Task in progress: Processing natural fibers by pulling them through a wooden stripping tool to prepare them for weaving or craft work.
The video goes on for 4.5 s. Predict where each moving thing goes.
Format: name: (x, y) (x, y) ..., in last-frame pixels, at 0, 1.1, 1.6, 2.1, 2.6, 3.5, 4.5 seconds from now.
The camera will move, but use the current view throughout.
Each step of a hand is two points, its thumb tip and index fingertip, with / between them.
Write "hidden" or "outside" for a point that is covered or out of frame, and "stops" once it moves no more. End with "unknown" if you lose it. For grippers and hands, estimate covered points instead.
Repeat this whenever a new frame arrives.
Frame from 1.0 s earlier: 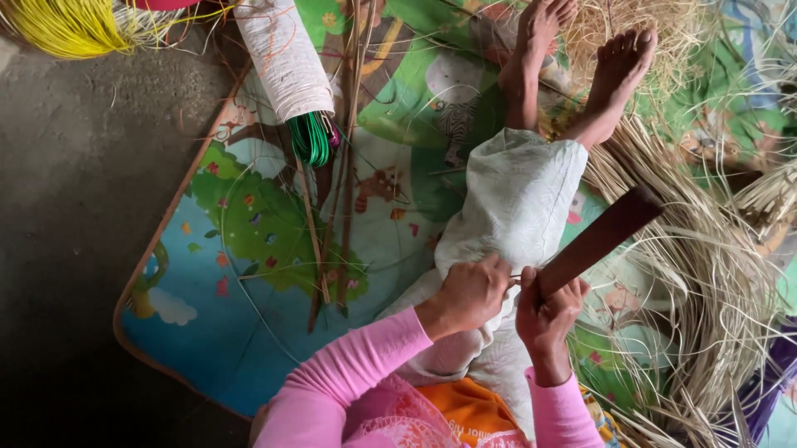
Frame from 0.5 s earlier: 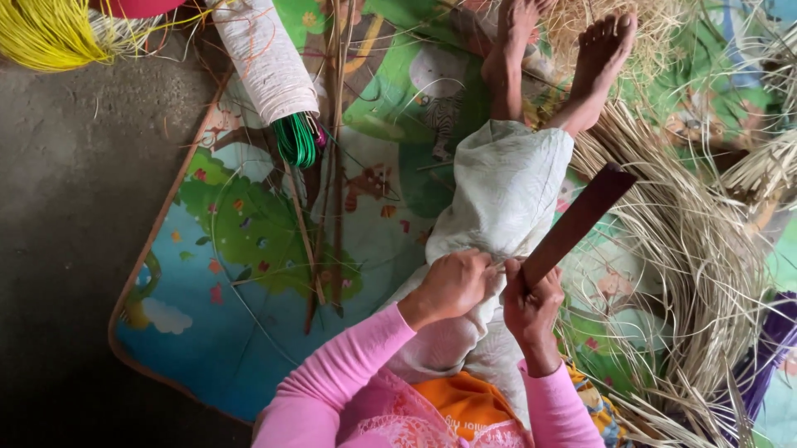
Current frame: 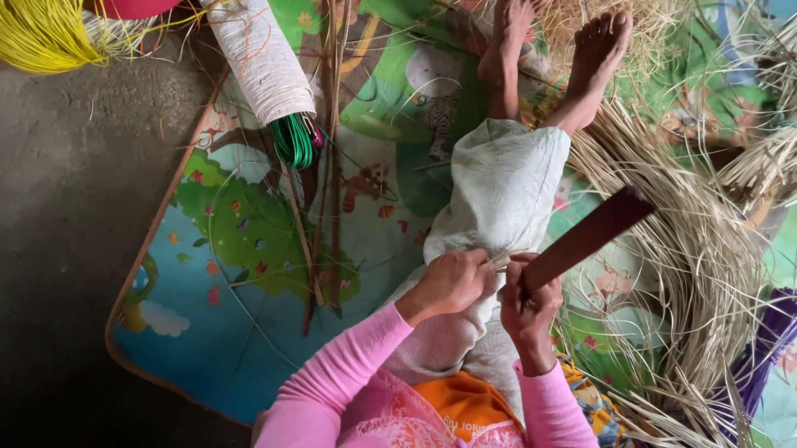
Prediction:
long dark brown stripping tool: (583, 241) (521, 227) (524, 231) (523, 211) (505, 212) (629, 202) (608, 230)
thin pale fiber strip: (501, 260) (487, 273) (486, 274) (488, 272) (486, 271) (501, 327) (505, 274)
left hand: (494, 267)/(480, 276) (478, 285)/(471, 292) (478, 287)/(476, 290) (478, 280)/(481, 280) (481, 281)/(483, 282) (485, 339)/(463, 351) (490, 288)/(472, 296)
right hand: (513, 263)/(505, 291) (494, 264)/(498, 291) (491, 262)/(497, 289) (496, 259)/(501, 283) (488, 265)/(499, 286) (571, 239)/(563, 250) (536, 269)/(523, 285)

